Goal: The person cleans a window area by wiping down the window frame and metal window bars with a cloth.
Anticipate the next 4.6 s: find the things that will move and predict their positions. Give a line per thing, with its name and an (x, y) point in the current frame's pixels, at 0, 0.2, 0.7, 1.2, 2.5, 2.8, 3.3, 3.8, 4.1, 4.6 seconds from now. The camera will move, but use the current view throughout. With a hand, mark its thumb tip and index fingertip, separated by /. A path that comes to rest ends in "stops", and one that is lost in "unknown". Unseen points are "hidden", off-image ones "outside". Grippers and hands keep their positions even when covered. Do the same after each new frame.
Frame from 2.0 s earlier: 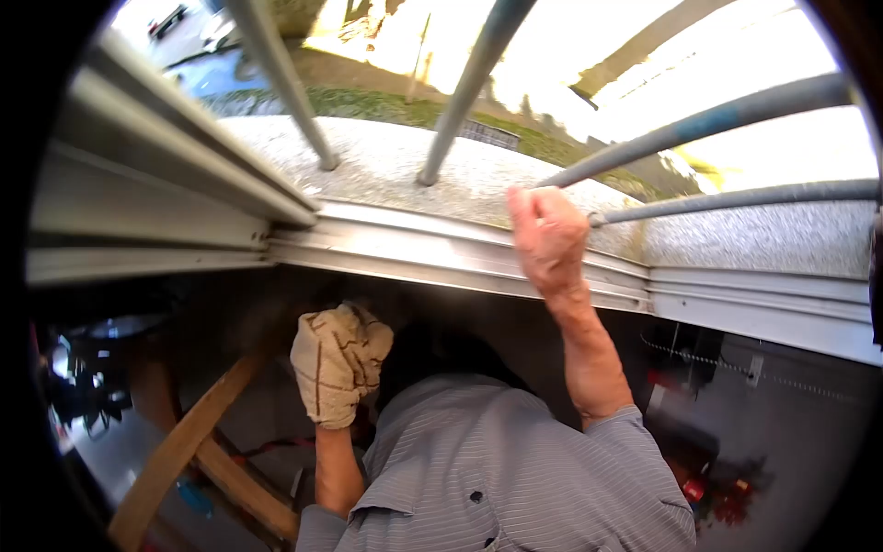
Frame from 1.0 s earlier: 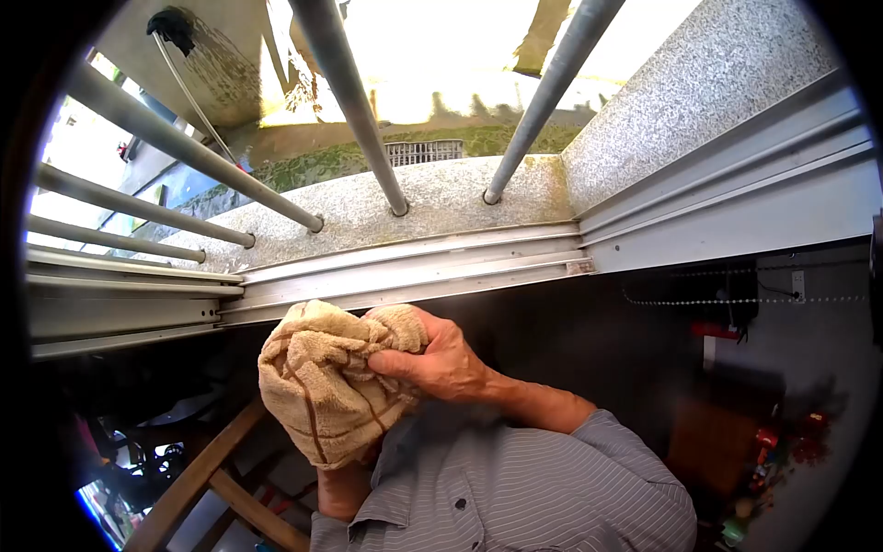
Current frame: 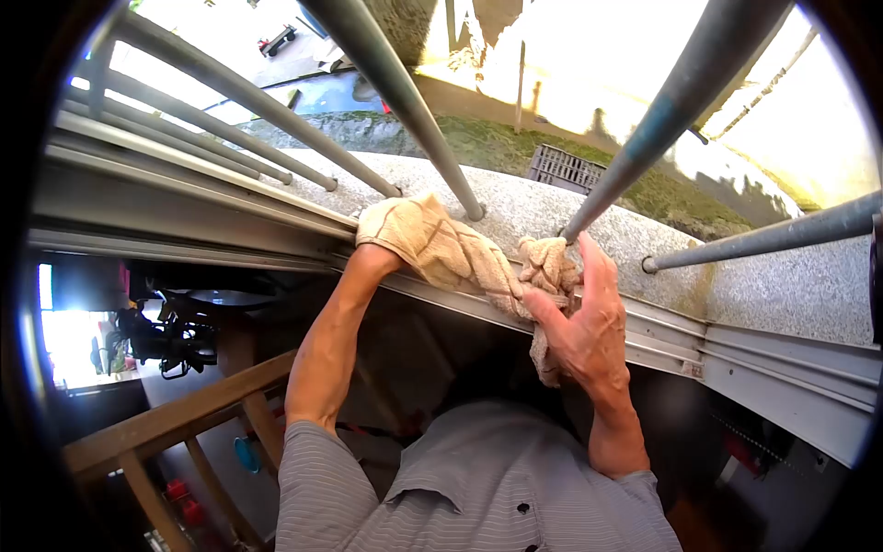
beige cloth with brown stripes: (472, 262) (457, 256) (483, 261) (474, 256) (551, 259) (553, 268) (555, 274) (561, 271) (563, 269) (568, 279)
left hand: (441, 225)/(430, 214) (447, 245)/(439, 218) (465, 213)/(457, 215) (433, 210)/(421, 205) (527, 240)/(528, 228) (520, 236)/(516, 233) (495, 234)/(489, 234) (530, 221)/(525, 217) (533, 223)/(529, 223) (536, 239)/(514, 242)
right hand: (534, 293)/(585, 238) (524, 325)/(563, 252) (534, 321)/(563, 259) (535, 319)/(558, 262) (580, 300)/(600, 266) (575, 314)/(610, 268) (580, 321)/(609, 264) (576, 319)/(604, 268) (581, 319)/(602, 269) (600, 330)/(610, 288)

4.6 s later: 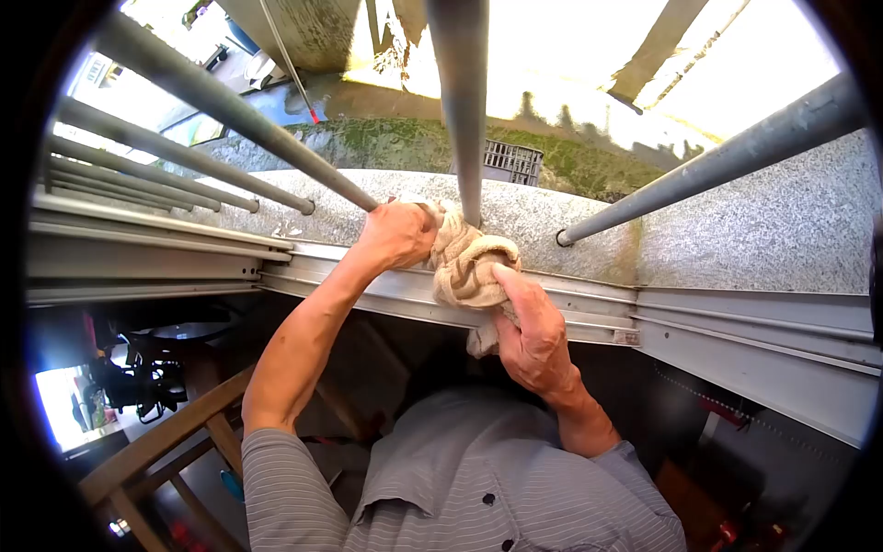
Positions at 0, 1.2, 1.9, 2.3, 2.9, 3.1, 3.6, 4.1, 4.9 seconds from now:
beige cloth with brown stripes: (469, 265) (523, 270) (569, 270) (545, 278) (565, 291) (573, 298) (588, 302) (577, 286) (569, 289)
left hand: (440, 230)/(421, 236) (405, 220)/(394, 205) (418, 187)/(417, 174) (432, 238)/(425, 238) (491, 246)/(474, 255) (544, 260)/(523, 269) (513, 261)/(490, 267) (524, 230)/(521, 214) (525, 219)/(513, 200)
right hand: (503, 310)/(500, 268) (587, 303)/(601, 268) (690, 367)/(724, 334) (617, 336)/(646, 301) (601, 353)/(630, 319) (592, 363)/(621, 329) (602, 380)/(626, 346) (594, 374)/(614, 340) (592, 374)/(610, 338)

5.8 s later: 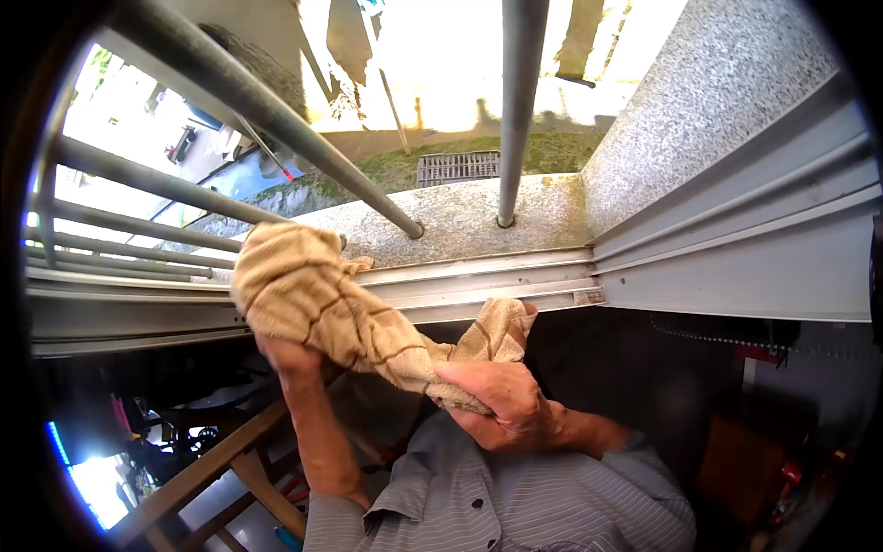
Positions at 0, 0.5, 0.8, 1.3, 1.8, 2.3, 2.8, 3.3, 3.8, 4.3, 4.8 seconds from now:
beige cloth with brown stripes: (362, 324) (402, 285) (410, 283) (477, 304) (482, 299) (480, 263) (485, 255) (487, 248) (494, 240) stops
left hand: (260, 292)/(276, 254) (392, 191)/(393, 199) (343, 180)/(358, 176) (489, 218)/(481, 200) (472, 207)/(465, 203) (463, 130)/(461, 143) (505, 182)/(514, 184) (520, 165)/(519, 166) (559, 160)/(556, 172) (573, 178)/(580, 178) (568, 165)/(552, 174)
right hand: (455, 404)/(444, 365) (436, 374)/(423, 329) (452, 368)/(447, 326) (524, 374)/(531, 340) (540, 368)/(547, 332) (472, 379)/(482, 336) (463, 359)/(464, 314) (476, 332)/(484, 288) (476, 321)/(486, 280) (474, 314)/(485, 269) (476, 310)/(489, 269)

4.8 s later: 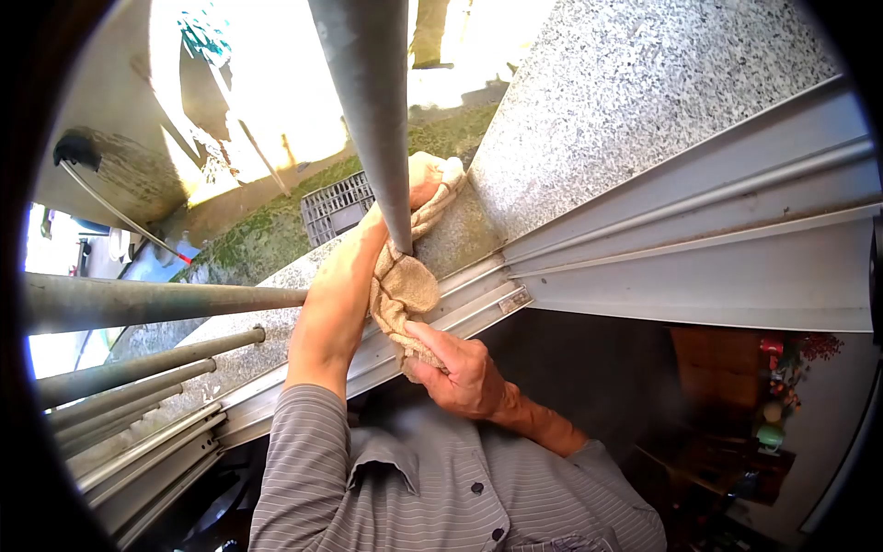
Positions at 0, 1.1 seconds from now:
left hand: (450, 170)/(436, 185) (410, 177)/(407, 161)
right hand: (415, 364)/(411, 323) (422, 380)/(417, 342)

